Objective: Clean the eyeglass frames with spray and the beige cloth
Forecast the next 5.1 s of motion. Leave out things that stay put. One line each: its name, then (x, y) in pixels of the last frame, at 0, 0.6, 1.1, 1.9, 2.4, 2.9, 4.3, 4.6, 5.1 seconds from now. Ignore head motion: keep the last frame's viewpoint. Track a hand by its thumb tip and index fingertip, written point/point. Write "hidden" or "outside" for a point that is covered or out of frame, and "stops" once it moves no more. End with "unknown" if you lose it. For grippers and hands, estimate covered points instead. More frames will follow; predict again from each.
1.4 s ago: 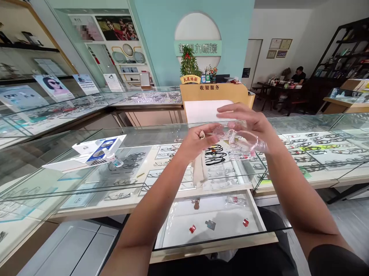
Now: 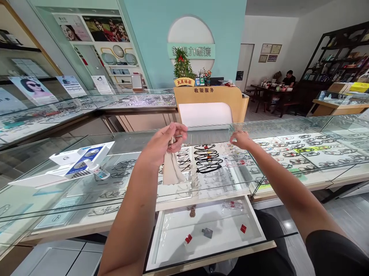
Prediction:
clear eyeglass frames: (235, 150) (237, 159) (237, 159) hidden hidden hidden hidden hidden hidden
clear eyeglass frames: hidden (230, 146) (229, 144) (184, 131) (194, 135) (204, 139) (214, 135) (225, 126) (221, 130)
beige cleaning cloth: (172, 166) (173, 163) (171, 165) (163, 190) (167, 186) (158, 182) hidden hidden (138, 184)
left hand: (180, 125)/(186, 132) (183, 126)/(187, 134) (184, 127)/(190, 138) (184, 136)/(185, 142) (191, 141)/(191, 143) (181, 141)/(180, 144) (200, 148)/(199, 147) (201, 149)/(199, 149) (154, 153)/(148, 152)
right hand: (233, 142)/(231, 144) (231, 144)/(230, 145) (225, 141)/(225, 139) (197, 150)/(174, 137) (203, 142)/(200, 146) (210, 142)/(212, 146) (217, 132)/(218, 137) (229, 125)/(227, 128) (224, 128)/(223, 132)

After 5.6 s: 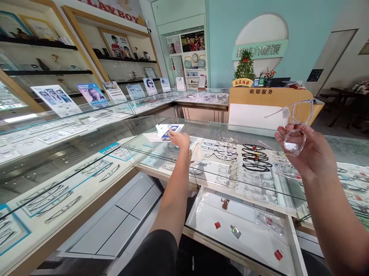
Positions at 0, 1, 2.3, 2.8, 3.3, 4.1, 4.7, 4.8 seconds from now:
clear eyeglass frames: (298, 127) (293, 125) (274, 125) (281, 125) (271, 128) (269, 129) stops
small white spray bottle: (193, 136) (249, 119) (269, 127) (266, 127) (173, 140) (173, 147) stops
left hand: (183, 134)/(169, 129) (237, 115)/(238, 125) (262, 122)/(253, 137) (250, 119)/(245, 132) (176, 143)/(174, 142) (186, 147)/(186, 146) (187, 146)/(185, 142) (188, 145)/(186, 142)
right hand: (303, 126)/(297, 129) (294, 125)/(288, 130) (274, 128)/(269, 133) (281, 125)/(278, 129) (273, 124)/(270, 130) (271, 126)/(268, 132) stops

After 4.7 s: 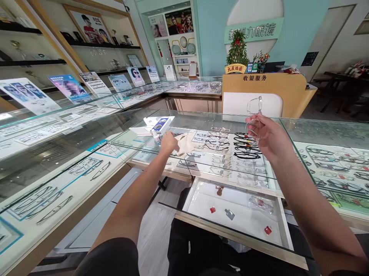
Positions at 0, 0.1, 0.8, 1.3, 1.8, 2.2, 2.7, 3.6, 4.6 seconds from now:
clear eyeglass frames: (254, 116) (254, 116) (254, 117) (255, 116) (261, 114) (282, 107) (272, 108) (272, 106) (275, 109)
beige cleaning cloth: (183, 143) (183, 143) (183, 141) (197, 138) (245, 127) (271, 131) (259, 136) (258, 149) (264, 141)
left hand: (177, 138)/(174, 135) (178, 138)/(176, 135) (181, 131)/(177, 130) unknown
right hand: (257, 112)/(254, 119) (256, 113)/(254, 119) (257, 114)/(253, 119) (258, 114)/(253, 119) (264, 111)/(258, 116) (283, 104)/(278, 110) (271, 108)/(267, 114) (273, 109)/(267, 117) (268, 112)/(266, 117)

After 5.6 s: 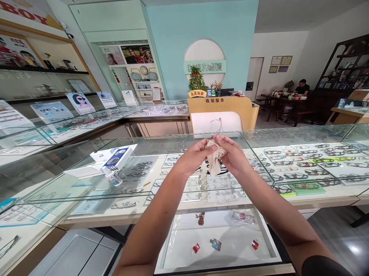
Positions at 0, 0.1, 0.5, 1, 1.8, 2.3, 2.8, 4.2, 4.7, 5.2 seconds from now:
left hand: (220, 146)/(216, 146) (221, 147)/(217, 146) (221, 140)/(220, 146) (219, 141)/(216, 144) (217, 143)/(218, 148) (223, 142)/(217, 145) (222, 142)/(217, 151) (218, 136)/(217, 147) (221, 141)/(219, 145) (202, 131)/(208, 139)

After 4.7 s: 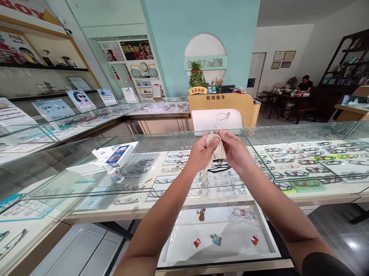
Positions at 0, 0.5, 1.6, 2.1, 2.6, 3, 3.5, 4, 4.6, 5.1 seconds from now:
clear eyeglass frames: (220, 129) (219, 128) (211, 138) (210, 138) (209, 137) (209, 136) (216, 134) (217, 134) (213, 132) (213, 135)
beige cleaning cloth: (214, 149) (210, 151) (206, 146) (207, 149) (206, 151) (207, 152) (196, 146) (159, 150) (156, 156) (151, 164)
left hand: (221, 138)/(219, 143) (201, 129)/(208, 136) (214, 141)/(212, 137) (205, 132)/(209, 137) (200, 129)/(203, 141) (208, 133)/(207, 140) (180, 119)/(185, 128) (149, 124)/(156, 130) (188, 133)/(181, 114) (215, 145)/(208, 120)
right hand: (220, 132)/(219, 134) (223, 131)/(221, 135) (213, 142)/(213, 147) (212, 142)/(212, 147) (209, 145)/(209, 151) (209, 146)/(208, 151) (220, 135)/(219, 143) (221, 136)/(221, 144) (219, 137)/(219, 142) (224, 135)/(226, 143)

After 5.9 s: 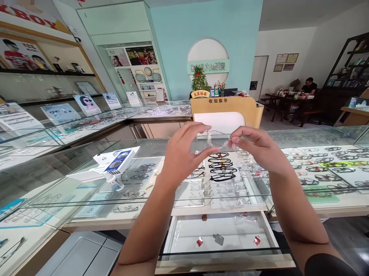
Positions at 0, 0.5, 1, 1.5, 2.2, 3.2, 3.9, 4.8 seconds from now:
clear eyeglass frames: (220, 140) (213, 122) (213, 123) (214, 127) (215, 129) (213, 131) (215, 130) (210, 129)
left hand: (221, 150)/(212, 130) (204, 132)/(190, 116) (202, 132)/(187, 119) (206, 136)/(190, 128) (206, 138)/(192, 130) (205, 139)/(188, 131) (208, 142)/(189, 127) (199, 138)/(185, 124)
right hand: (232, 138)/(231, 145) (230, 133)/(236, 116) (228, 134)/(235, 121) (232, 136)/(237, 121) (234, 137)/(237, 124) (231, 139)/(232, 127) (232, 139)/(235, 121) (236, 135)/(234, 124)

